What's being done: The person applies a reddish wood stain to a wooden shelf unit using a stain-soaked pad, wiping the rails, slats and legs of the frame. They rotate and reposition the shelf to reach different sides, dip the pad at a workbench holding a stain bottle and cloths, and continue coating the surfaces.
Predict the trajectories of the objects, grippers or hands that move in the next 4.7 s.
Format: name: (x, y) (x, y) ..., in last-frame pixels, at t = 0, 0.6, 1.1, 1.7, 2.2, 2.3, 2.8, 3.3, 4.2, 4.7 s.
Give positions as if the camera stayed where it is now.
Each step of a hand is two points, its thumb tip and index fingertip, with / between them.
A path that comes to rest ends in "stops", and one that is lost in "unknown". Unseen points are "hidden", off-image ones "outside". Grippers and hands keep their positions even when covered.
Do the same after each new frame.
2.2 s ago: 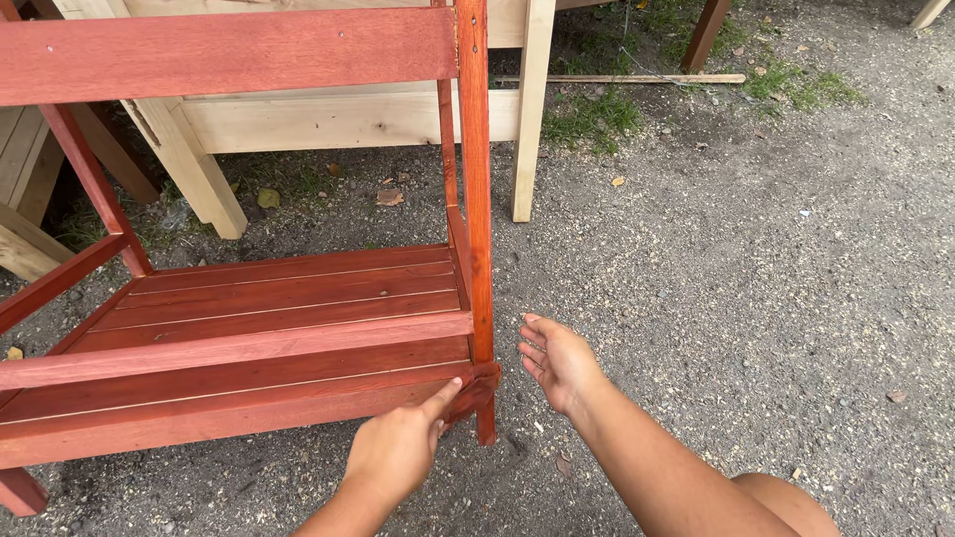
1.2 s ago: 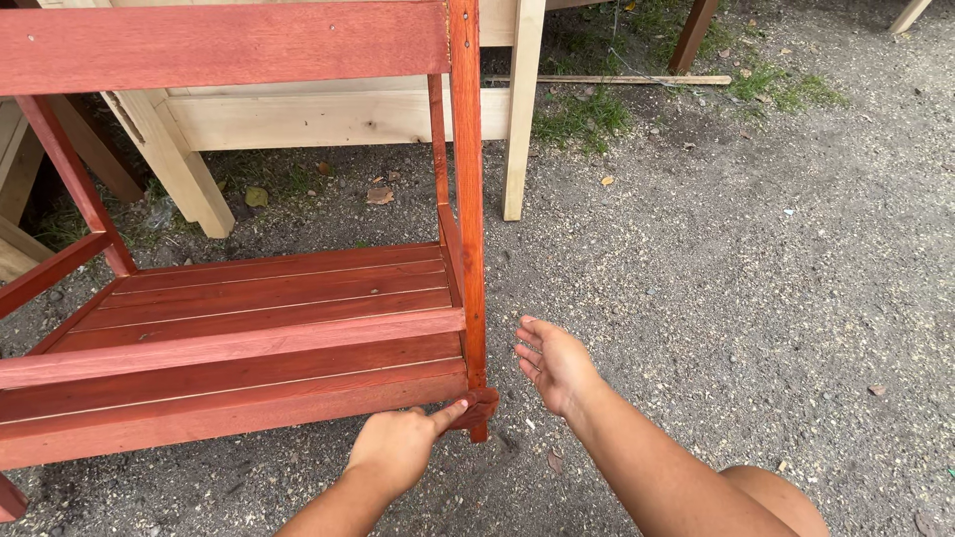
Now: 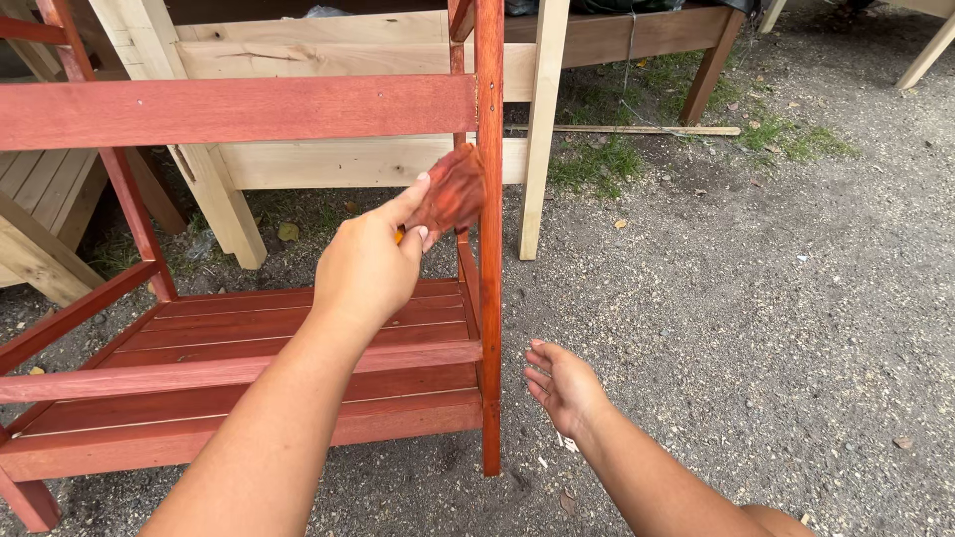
cloth-wrapped stain brush with black and yellow handle: (433, 206) (465, 258) (454, 268) (466, 314) (448, 62) outside outside (441, 202) outside (469, 70)
left hand: (421, 233)/(423, 184) (446, 278)/(460, 235) (440, 292)/(448, 242) (451, 336)/(462, 293) (422, 81)/(438, 39) (416, 16)/outside outside (421, 204)/(438, 174) outside (447, 73)/(461, 49)
right hand: (540, 344)/(530, 344) (542, 323)/(531, 320) (539, 322)/(530, 322) (538, 303)/(529, 303) (535, 234)/(529, 251) unknown

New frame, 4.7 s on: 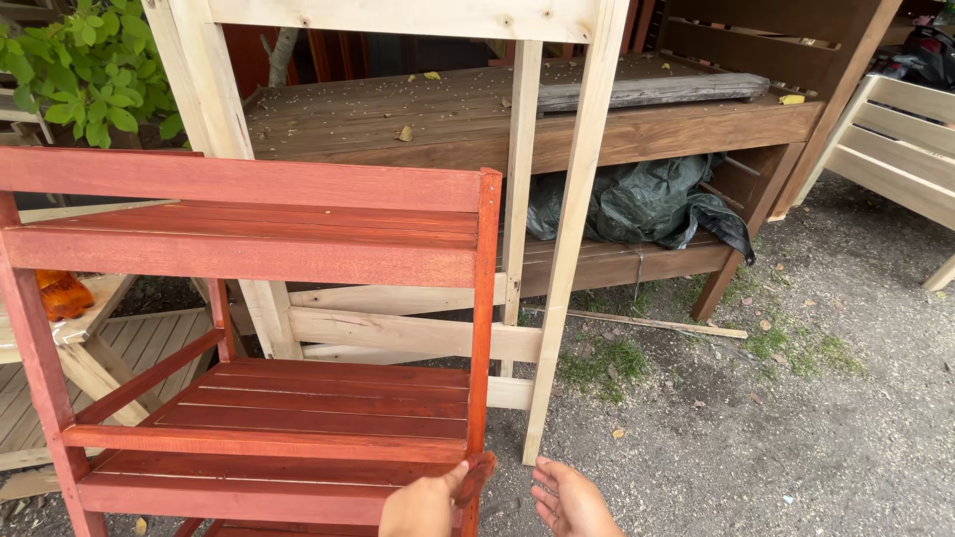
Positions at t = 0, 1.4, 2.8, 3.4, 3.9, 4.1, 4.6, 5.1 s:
cloth-wrapped stain brush with black and yellow handle: (469, 483) (106, 446) outside (102, 305) (86, 296) (71, 293) (43, 286) (42, 304)
left hand: (453, 493)/(467, 456) (123, 523)/(104, 443) outside/(4, 261) (102, 304)/(113, 296) (87, 289)/(91, 295) (72, 280)/(79, 287) (37, 271)/(39, 280) (26, 288)/(55, 295)
right hand: (546, 460)/(535, 463) (159, 440)/(130, 454) (131, 336)/(133, 356) (150, 342)/(149, 355) (134, 336)/(133, 347) (122, 334)/(123, 346) (117, 334)/(117, 346) (99, 343)/(103, 352)

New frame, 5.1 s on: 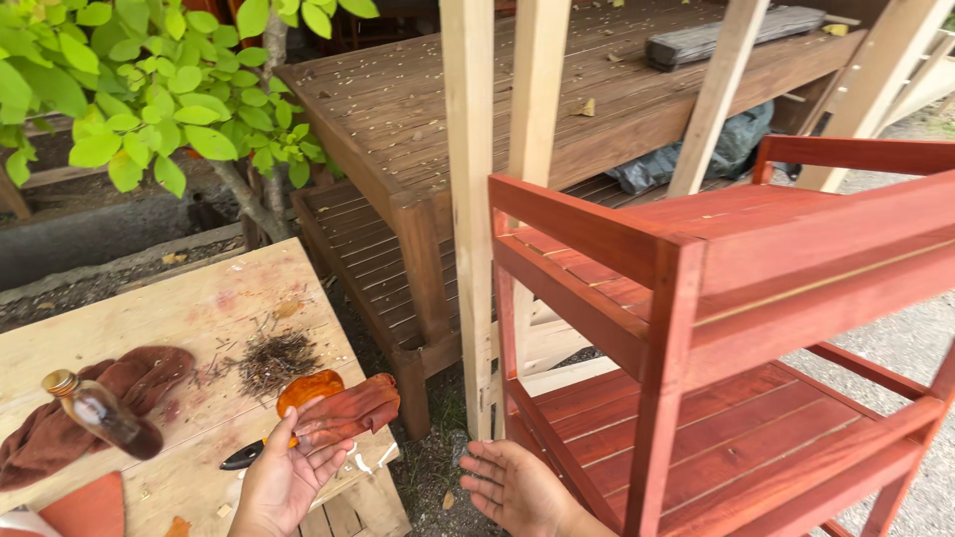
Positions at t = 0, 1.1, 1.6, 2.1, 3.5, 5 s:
cloth-wrapped stain brush with black and yellow handle: (319, 425) (609, 313) (615, 430) (627, 291) outside outside
left hand: (291, 412)/(321, 407) (623, 313)/(632, 293) (625, 444)/(629, 424) (646, 290)/(649, 273) outside outside
right hand: (489, 442)/(468, 451) (720, 520)/(682, 512) (722, 495)/(683, 484) (737, 504)/(693, 492) outside outside

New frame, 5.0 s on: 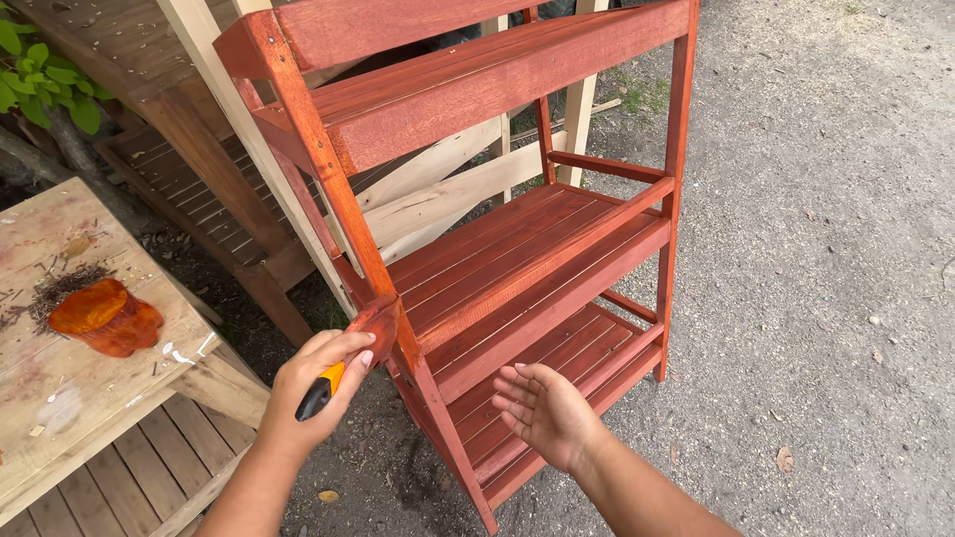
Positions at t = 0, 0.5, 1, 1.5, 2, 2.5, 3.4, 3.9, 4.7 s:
cloth-wrapped stain brush with black and yellow handle: (351, 355) (403, 424) (386, 360) (426, 417) (448, 444) (415, 436) (429, 447) (457, 501) (437, 480)
left hand: (365, 357)/(367, 341) (412, 430)/(415, 419) (394, 369)/(396, 357) (434, 422)/(437, 414) (456, 454)/(455, 448) (426, 441)/(427, 423) (434, 451)/(424, 428) (463, 510)/(456, 490) (444, 484)/(437, 466)
right hand: (522, 366)/(500, 373) (529, 383)/(510, 390) (505, 393)/(486, 398) (507, 412)/(489, 418) (520, 426)/(504, 430) (528, 410)/(511, 417) (516, 427)/(501, 432) stops

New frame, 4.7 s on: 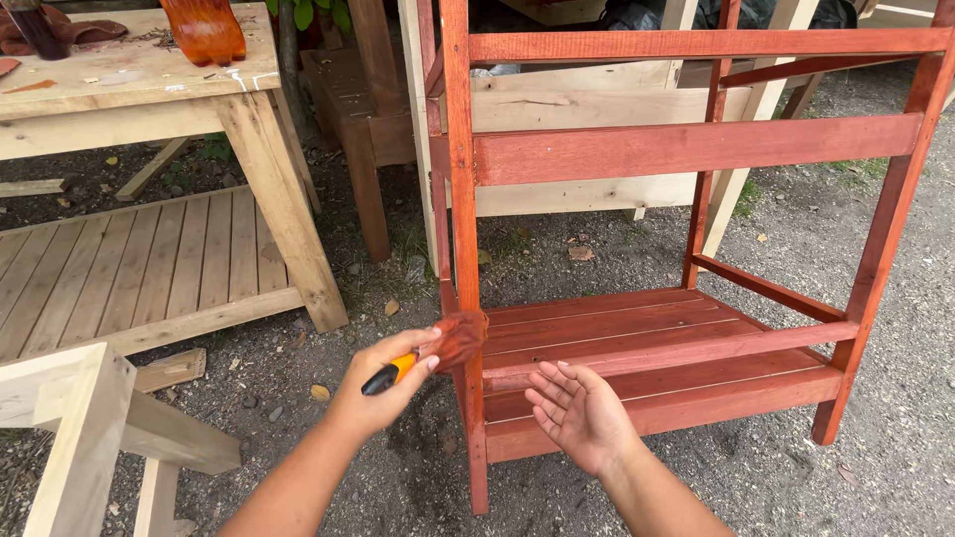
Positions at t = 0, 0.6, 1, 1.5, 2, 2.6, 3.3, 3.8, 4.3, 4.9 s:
cloth-wrapped stain brush with black and yellow handle: (427, 352) (449, 425) (480, 516) (472, 509) (469, 493) (473, 498) (455, 401) (434, 408) (460, 443) (455, 368)
left hand: (433, 360)/(435, 335) (450, 442)/(455, 417) (486, 527)/(488, 508) (477, 519)/(479, 503) (471, 505)/(482, 485) (476, 511)/(483, 492) (460, 412)/(469, 391) (439, 418)/(440, 394) (471, 447)/(468, 428) (459, 376)/(465, 359)
right hand: (565, 365)/(541, 365) (560, 379)/(538, 383) (559, 397)/(536, 400) (565, 401)/(543, 405) (562, 405)/(541, 409) (559, 407)/(538, 410) (555, 396)/(533, 399) (553, 391)/(530, 396) (558, 393)/(536, 397) (544, 357)/(521, 362)

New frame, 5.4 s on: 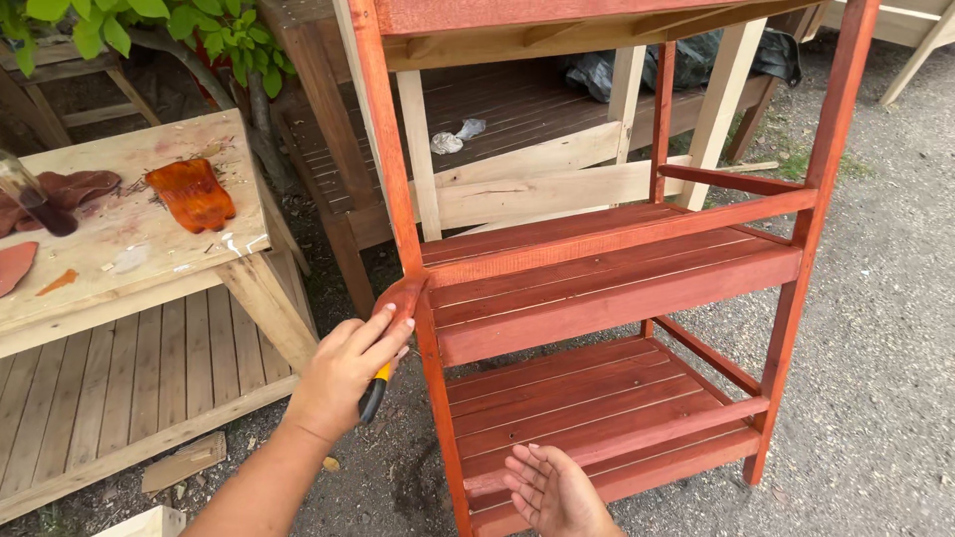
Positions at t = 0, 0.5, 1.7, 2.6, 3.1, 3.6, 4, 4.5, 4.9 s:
cloth-wrapped stain brush with black and yellow handle: (389, 340) (422, 468) (111, 234) (244, 240) (219, 224) (172, 229) (285, 212) (357, 139) (358, 153)
left hand: (392, 360)/(406, 324) (433, 491)/(447, 454) (85, 216)/(102, 230) (248, 233)/(241, 238) (224, 210)/(218, 223) (159, 209)/(188, 223) (289, 212)/(303, 206) (359, 144)/(369, 136) (362, 155)/(368, 146)
right hand: (537, 449)/(514, 452) (568, 452)/(546, 460) (290, 234)/(282, 254) (346, 239)/(340, 255) (324, 234)/(318, 250) (347, 238)/(340, 251) (390, 239)/(387, 248) (411, 237)/(404, 243) (405, 236)/(403, 242)

